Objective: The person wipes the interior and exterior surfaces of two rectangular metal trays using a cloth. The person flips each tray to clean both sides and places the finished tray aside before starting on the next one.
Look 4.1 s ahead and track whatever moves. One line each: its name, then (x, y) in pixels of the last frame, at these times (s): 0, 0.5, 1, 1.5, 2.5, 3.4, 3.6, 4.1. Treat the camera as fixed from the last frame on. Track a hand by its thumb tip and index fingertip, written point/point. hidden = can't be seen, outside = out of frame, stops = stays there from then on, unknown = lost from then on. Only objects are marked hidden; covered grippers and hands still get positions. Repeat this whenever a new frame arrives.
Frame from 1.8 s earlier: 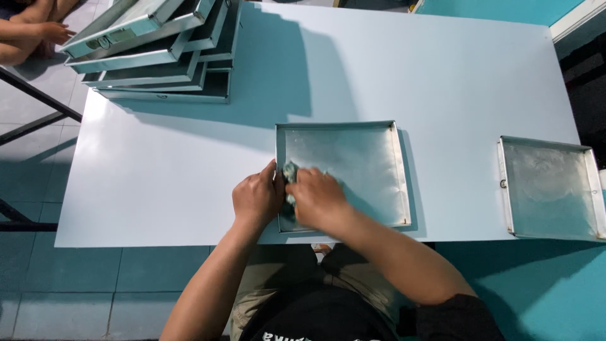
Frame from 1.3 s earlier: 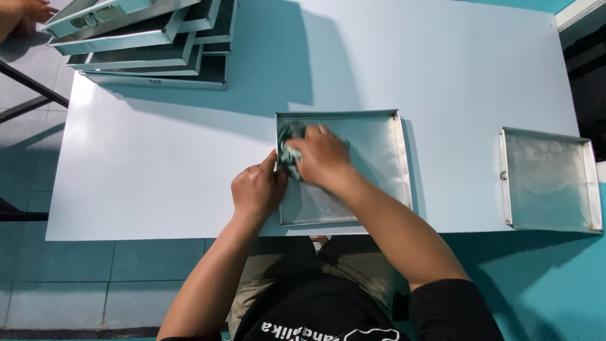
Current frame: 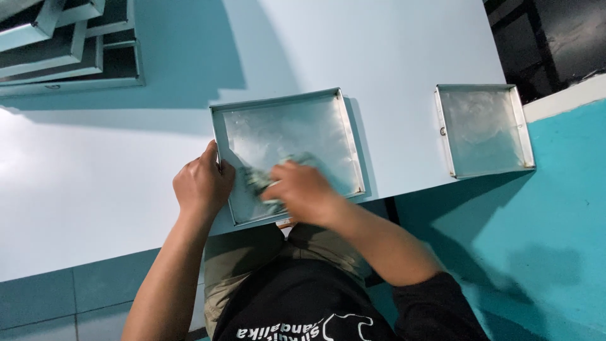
rectangular metal tray: (287, 154) (287, 156) (289, 156) (289, 155) (291, 156) (294, 161) (295, 139) (304, 170)
green cloth: (273, 182) (316, 173) (264, 190) (254, 191) (263, 187) (359, 150) (384, 140) (396, 183)
left hand: (219, 167)/(216, 152) (220, 169)/(215, 150) (219, 168)/(214, 149) (219, 169)/(215, 149) (220, 165)/(216, 148) (224, 165)/(220, 142) (217, 154)/(207, 128) (224, 180)/(231, 178)
right hand: (287, 193)/(266, 201) (337, 177)/(322, 181) (280, 195)/(268, 204) (265, 198)/(250, 215) (273, 210)/(256, 214) (363, 144)/(358, 120) (389, 141)/(391, 110) (403, 191)/(402, 158)

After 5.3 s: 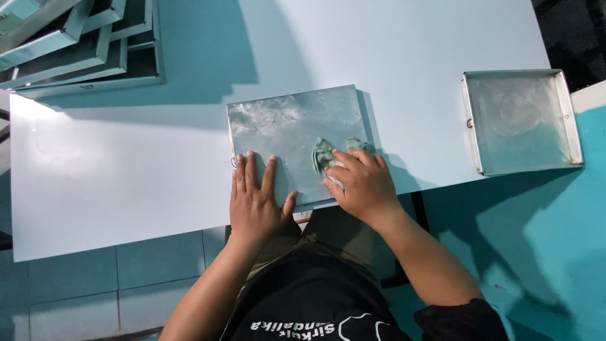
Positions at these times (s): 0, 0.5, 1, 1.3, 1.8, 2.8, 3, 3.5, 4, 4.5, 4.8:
green cloth: (335, 159) (340, 95) (313, 162) (337, 116) (334, 138) (334, 137) (301, 167) (355, 140) (345, 151) (309, 165) (339, 157)
right hand: (328, 181)/(328, 174) (337, 111)/(341, 106) (317, 184)/(316, 179) (333, 137)/(337, 129) (333, 154)/(337, 149) (326, 162)/(328, 148) (306, 198)/(284, 172) (339, 165)/(339, 142) (335, 175)/(325, 160) (295, 197)/(286, 182) (332, 178)/(322, 167)

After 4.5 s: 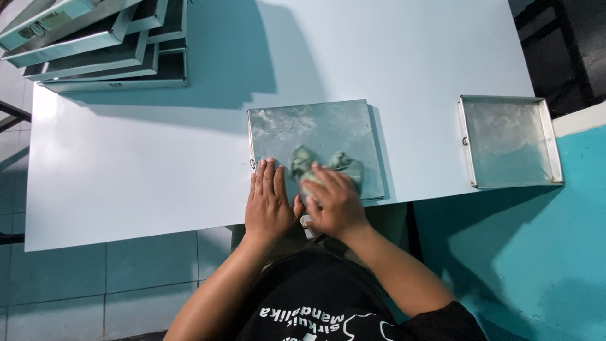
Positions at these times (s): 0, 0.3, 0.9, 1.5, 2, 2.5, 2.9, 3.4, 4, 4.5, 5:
rectangular metal tray: (313, 154) (315, 154) (321, 153) (325, 156) (319, 151) (315, 150) (318, 154) (320, 154) (320, 156) (327, 154) (326, 154)
green cloth: (323, 168) (350, 162) (325, 172) (326, 173) (364, 124) (275, 110) (274, 125) (275, 113) (344, 93) (319, 156) (363, 128)
left hand: (298, 198)/(281, 168) (299, 197)/(283, 169) (299, 200)/(284, 169) (302, 200)/(287, 171) (300, 197)/(285, 166) (301, 200)/(285, 169) (304, 200)/(286, 169) (307, 200)/(290, 173) (320, 211)/(290, 173) (322, 210)/(292, 171) (286, 185)/(269, 167)
right hand: (309, 197)/(301, 183) (343, 182)/(334, 171) (316, 195)/(304, 187) (314, 196)/(305, 188) (357, 149)/(354, 119) (270, 130)/(254, 117) (269, 152)/(255, 141) (267, 138)/(256, 131) (331, 109)/(332, 90) (312, 184)/(298, 166) (350, 148)/(345, 128)

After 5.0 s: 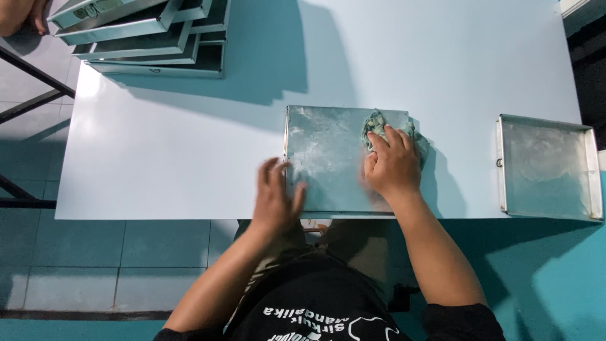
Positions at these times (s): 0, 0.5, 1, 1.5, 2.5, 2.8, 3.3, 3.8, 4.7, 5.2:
rectangular metal tray: (347, 159) (348, 160) (349, 161) (347, 152) (341, 148) (342, 148) (342, 148) (346, 154) (349, 151) (350, 156)
green cloth: (389, 136) (388, 136) (320, 177) (335, 169) (320, 184) (372, 184) (334, 192) (373, 196) (374, 151) (318, 166)
left hand: (304, 186)/(289, 166) (278, 158)/(275, 160) (277, 159)/(273, 160) (275, 162)/(272, 160) (275, 161)/(271, 161) (274, 164)/(272, 161) (275, 164)/(269, 161) (276, 156)/(270, 158) (277, 156)/(274, 157) (281, 157)/(273, 158)
right hand: (374, 156)/(370, 135) (374, 154)/(368, 136) (315, 207)/(294, 197) (330, 194)/(311, 177) (314, 210)/(299, 203) (375, 202)/(361, 201) (338, 213)/(325, 210) (371, 214)/(355, 211) (365, 167)/(356, 147) (306, 192)/(291, 178)

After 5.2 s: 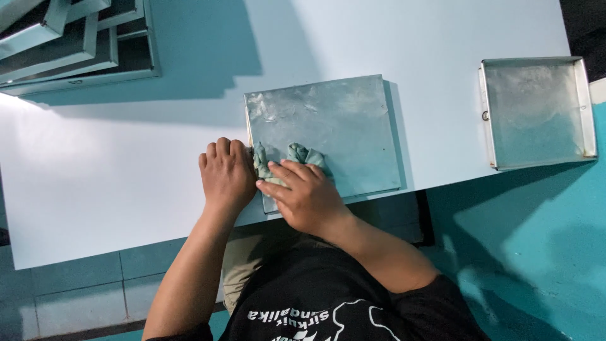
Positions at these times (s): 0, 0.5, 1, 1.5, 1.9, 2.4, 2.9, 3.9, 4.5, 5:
rectangular metal tray: (322, 142) (321, 139) (324, 146) (319, 149) (318, 148) (317, 156) (312, 156) (315, 152) stops
green cloth: (286, 163) (362, 137) (342, 172) (410, 181) (420, 189) (493, 240) (393, 192) (279, 138) (266, 144) (228, 136)
left hand: (247, 156)/(238, 158) (245, 158)/(242, 159) (245, 158)/(241, 160) (252, 152)/(247, 156) (262, 167)/(244, 138) (241, 182)/(246, 183) (242, 180)/(236, 169) (249, 178)/(245, 176) stops
right hand: (278, 194)/(258, 183) (358, 158)/(351, 139) (340, 177)/(326, 160) (407, 156)/(401, 124) (416, 158)/(404, 125) (444, 181)/(426, 139) (389, 170)/(387, 139) (301, 156)/(291, 137) (296, 163)/(289, 148) (262, 145)/(251, 139)

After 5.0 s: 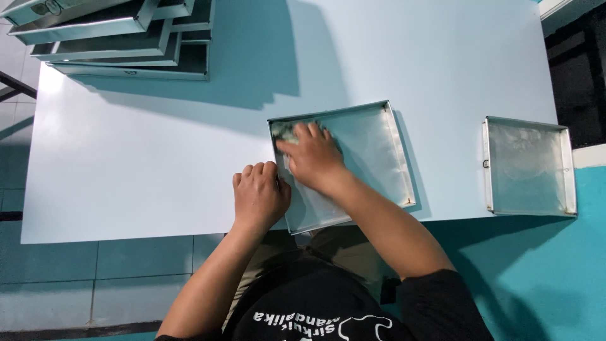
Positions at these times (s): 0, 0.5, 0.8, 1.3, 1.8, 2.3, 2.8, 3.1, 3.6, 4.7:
rectangular metal tray: (341, 166) (340, 166) (338, 166) (336, 170) (318, 173) (260, 178) (370, 123) (471, 132) (545, 170) (545, 170)
green cloth: (295, 138) (350, 194) (364, 168) (382, 132) (426, 233) (453, 185) (507, 237) stops
left hand: (279, 186)/(274, 182) (277, 187)/(272, 183) (276, 185)/(272, 182) (272, 186)/(269, 183) (252, 188)/(249, 187) (196, 215)/(175, 212) (333, 209)/(299, 198) (344, 218)/(319, 198) (308, 207)/(290, 191) (309, 207)/(295, 193)
right hand: (293, 156)/(283, 149) (352, 207)/(338, 211) (351, 179)/(341, 170) (364, 131)/(362, 128) (373, 190)/(367, 171) (377, 184)/(386, 161) (368, 227)/(359, 227) (472, 225)/(466, 229) (605, 221)/(584, 223) (576, 225)/(569, 222)

